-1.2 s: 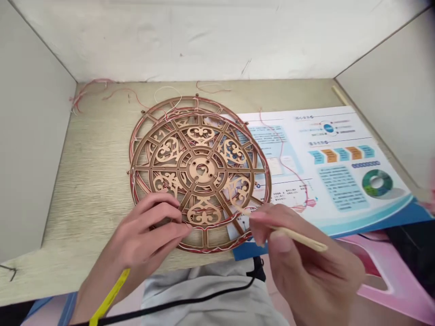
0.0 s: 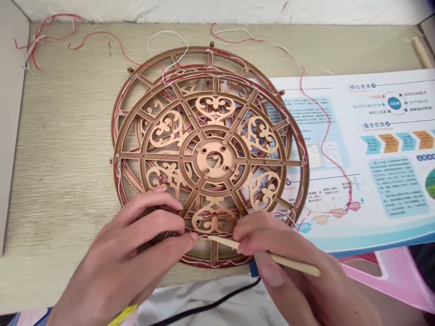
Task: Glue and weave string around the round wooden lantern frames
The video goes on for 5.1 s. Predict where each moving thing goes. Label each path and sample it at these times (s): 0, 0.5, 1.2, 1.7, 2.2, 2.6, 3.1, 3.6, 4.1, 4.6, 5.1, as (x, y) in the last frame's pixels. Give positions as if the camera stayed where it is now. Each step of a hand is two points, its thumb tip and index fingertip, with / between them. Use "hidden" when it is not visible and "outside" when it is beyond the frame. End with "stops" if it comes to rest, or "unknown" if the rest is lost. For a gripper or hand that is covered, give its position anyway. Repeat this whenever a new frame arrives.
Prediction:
thin wooden stick: (262, 254) (260, 253) (263, 263) (262, 264) (262, 262) (263, 248) (263, 257) (262, 256) (263, 263) stops
left hand: (183, 240)/(197, 247) (183, 238)/(196, 246) (182, 239)/(195, 248) (185, 238)/(196, 246) (184, 238)/(196, 246) (176, 236)/(196, 247) (176, 235)/(196, 248) (177, 236)/(197, 248) (176, 232)/(197, 244) (192, 237)/(198, 241) (186, 239)/(200, 247)
right hand: (263, 266)/(242, 258) (248, 251)/(235, 252) (255, 262)/(244, 274) (253, 261)/(245, 276) (253, 259)/(240, 269) (256, 248)/(246, 263) (254, 255)/(244, 265) (253, 257)/(242, 267) (258, 264)/(243, 272) (259, 262)/(247, 275) (257, 264)/(246, 274)

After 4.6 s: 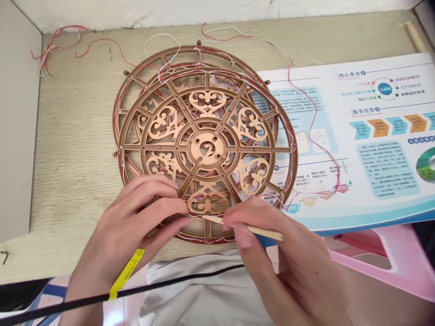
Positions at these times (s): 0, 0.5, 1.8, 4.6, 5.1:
thin wooden stick: (242, 226) (242, 226) (239, 231) (272, 238) hidden
left hand: (185, 212)/(189, 214) (181, 216)/(192, 221) (174, 212)/(189, 220) (179, 217)/(191, 224) (177, 217)/(191, 222)
right hand: (238, 227)/(224, 233) (237, 229)/(225, 234) (237, 230)/(220, 235) (253, 224)/(267, 227) unknown

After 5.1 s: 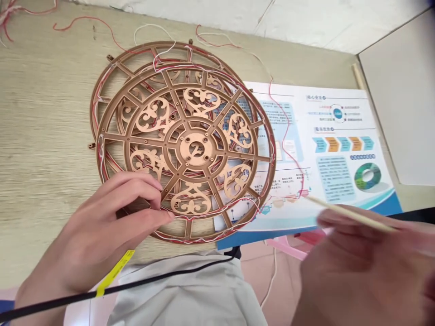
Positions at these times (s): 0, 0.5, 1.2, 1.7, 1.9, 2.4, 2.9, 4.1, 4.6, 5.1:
thin wooden stick: hidden hidden (224, 238) (219, 233) (219, 232) hidden (423, 199) (363, 204) stops
round carved wooden lantern frame with string: (195, 150) (195, 152) (196, 151) (197, 151) (197, 151) (193, 159) (176, 154) (176, 154) (165, 153) (162, 149)
left hand: (156, 218)/(171, 223) (159, 218)/(171, 225) (158, 215)/(170, 222) (157, 215)/(168, 223) (157, 215)/(168, 224) (150, 231)/(173, 234) (91, 263)/(89, 245) outside/(23, 188) (223, 266)/(222, 237) (223, 228)/(225, 226)

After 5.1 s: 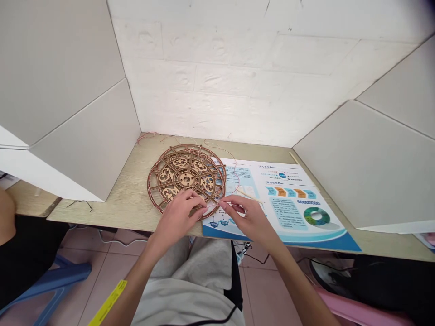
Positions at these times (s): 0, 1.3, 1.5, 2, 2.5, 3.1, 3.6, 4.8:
left hand: (205, 208)/(207, 211) (211, 207)/(210, 213) (210, 208)/(211, 214) (209, 209)/(210, 214) (195, 209)/(191, 196) (202, 222)/(197, 203) (202, 221)/(198, 204) (199, 221)/(204, 198)
right hand: (219, 200)/(218, 208) (215, 205)/(211, 211) (215, 207)/(210, 213) (212, 210)/(209, 215) (209, 196)/(211, 204) (209, 195)/(213, 200) (209, 194)/(212, 201) (209, 198)/(213, 197)

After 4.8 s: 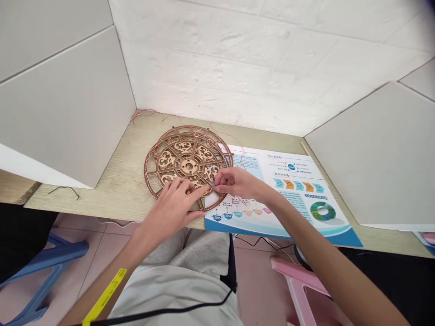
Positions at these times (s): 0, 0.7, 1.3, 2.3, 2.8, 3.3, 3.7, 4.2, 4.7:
left hand: (201, 214)/(208, 189) (200, 213)/(209, 190) (200, 214)/(213, 189) (200, 213)/(214, 190) (198, 211)/(211, 192) (189, 207)/(208, 194) (182, 202)/(206, 194) (185, 199)/(206, 195) (184, 203)/(207, 194)
right hand: (213, 189)/(218, 188) (215, 189)/(219, 184) (227, 190)/(230, 198) (219, 182)/(225, 186) (221, 181)/(229, 189) (217, 182)/(226, 186) (223, 184)/(231, 191) (217, 174)/(224, 180) (218, 179)/(224, 181)

